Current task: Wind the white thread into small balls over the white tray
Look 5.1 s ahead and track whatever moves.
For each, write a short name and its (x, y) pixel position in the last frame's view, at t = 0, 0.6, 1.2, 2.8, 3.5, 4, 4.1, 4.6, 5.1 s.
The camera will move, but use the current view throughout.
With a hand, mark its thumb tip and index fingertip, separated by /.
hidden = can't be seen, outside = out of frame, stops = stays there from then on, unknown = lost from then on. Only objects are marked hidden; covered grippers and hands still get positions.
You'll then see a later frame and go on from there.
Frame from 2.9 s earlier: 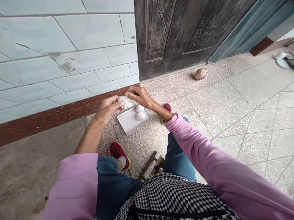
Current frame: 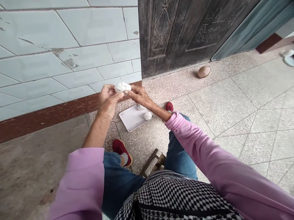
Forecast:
white thread ball: (123, 88) (120, 94) (129, 102) (118, 92) (121, 91) (122, 94) (122, 94) (121, 91) (116, 92)
left hand: (125, 93)/(113, 88) (125, 96)/(119, 92) (134, 104)/(129, 101) (122, 94)/(114, 88) (123, 94)/(113, 88) (118, 84)/(116, 93) (116, 84)/(116, 93) (125, 90)/(119, 89) (119, 88)/(113, 91)
right hand: (118, 93)/(126, 96) (119, 97)/(125, 98) (120, 93)/(134, 96) (122, 101)/(127, 105) (124, 93)/(122, 93) (116, 94)/(125, 97) (116, 94)/(125, 98) (115, 88)/(124, 94) (117, 102)/(122, 106)

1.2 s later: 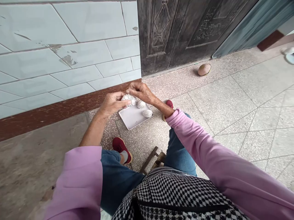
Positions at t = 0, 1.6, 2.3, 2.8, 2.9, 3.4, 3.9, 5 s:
white thread ball: (129, 100) (117, 90) (121, 89) (121, 92) (121, 92) (120, 89) (116, 89) (113, 87)
left hand: (133, 102)/(128, 99) (121, 91)/(113, 86) (122, 91)/(112, 85) (117, 82)/(115, 91) (116, 81)/(115, 91) (124, 88)/(118, 87) (119, 86)/(112, 88) (118, 88)/(111, 86)
right hand: (120, 91)/(134, 93) (121, 99)/(126, 103) (123, 90)/(121, 91) (115, 92)/(124, 95) (115, 92)/(125, 96) (114, 86)/(124, 92) (116, 100)/(122, 104) (117, 100)/(124, 104)

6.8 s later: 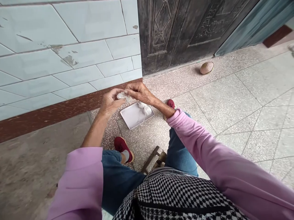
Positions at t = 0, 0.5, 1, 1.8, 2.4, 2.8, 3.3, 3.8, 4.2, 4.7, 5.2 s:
white thread ball: (123, 97) (118, 91) (119, 90) (119, 93) (121, 94) (125, 95) (119, 92) (124, 94) (117, 92) (122, 92) (120, 88)
left hand: (129, 100)/(123, 93) (119, 91)/(114, 86) (121, 92)/(116, 88) (122, 91)/(118, 91) (126, 96)/(119, 97) (127, 94)/(124, 94) (124, 94)/(118, 94) (122, 90)/(122, 94) (121, 90)/(111, 89) (118, 90)/(117, 90) (116, 85)/(112, 89)
right hand: (117, 91)/(128, 97) (121, 92)/(130, 98) (115, 95)/(128, 99) (112, 93)/(129, 99) (118, 87)/(128, 94) (119, 85)/(131, 92) (117, 95)/(126, 100) (119, 86)/(129, 93) (117, 100)/(125, 105) (116, 86)/(125, 90) (117, 93)/(120, 93)

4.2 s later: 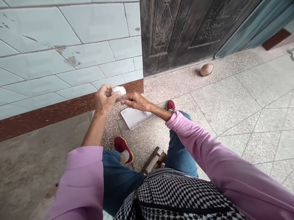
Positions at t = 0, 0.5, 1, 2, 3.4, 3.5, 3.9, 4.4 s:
white thread ball: (119, 92) (124, 92) (122, 88) (112, 89) (115, 89) (115, 90) (125, 97) (127, 95)
left hand: (122, 91)/(113, 89) (120, 89)/(119, 90) (118, 85)/(113, 89) (115, 88)/(109, 90) (118, 89)/(111, 87) (120, 91)/(112, 87) (131, 97)/(127, 94) (127, 95)/(126, 88)
right hand: (119, 100)/(127, 105) (118, 86)/(127, 90) (119, 93)/(121, 93) (120, 98)/(122, 102) (120, 98)/(126, 103) (120, 102)/(126, 106) (117, 91)/(130, 96) (118, 83)/(129, 90)

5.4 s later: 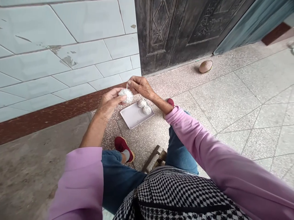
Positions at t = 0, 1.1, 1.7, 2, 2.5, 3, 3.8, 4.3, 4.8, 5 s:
white thread ball: (126, 96) (127, 97) (123, 96) (121, 92) (124, 90) (134, 91) (117, 90) (124, 88) (116, 90) (124, 96)
left hand: (128, 96)/(124, 91) (128, 94)/(126, 91) (125, 96)/(123, 88) (121, 92)/(118, 86) (130, 93)/(124, 87) (134, 90)/(134, 84) (119, 90)/(113, 85) (127, 86)/(124, 88) (121, 90)/(113, 88) (129, 94)/(125, 94)

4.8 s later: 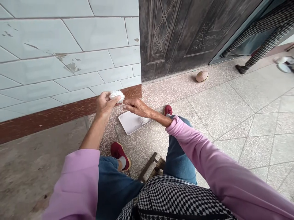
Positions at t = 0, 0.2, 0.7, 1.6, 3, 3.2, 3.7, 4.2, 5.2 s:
white thread ball: (117, 97) (124, 102) (120, 96) (123, 99) (124, 103) (126, 103) (116, 95) (125, 101) (119, 97)
left hand: (122, 96)/(114, 94) (129, 101)/(125, 100) (123, 96)/(116, 94) (125, 101)/(119, 96) (128, 102)/(124, 99) (126, 101)/(124, 98) (119, 96)/(112, 90) (127, 100)/(125, 97) (119, 96)/(115, 92)
right hand: (115, 107)/(128, 110) (120, 92)/(131, 99) (123, 104)/(128, 108) (124, 94)/(128, 99) (119, 89)/(135, 95) (119, 90)/(132, 96) (121, 103)/(128, 106) (120, 89)/(132, 95) (113, 100)/(125, 102)

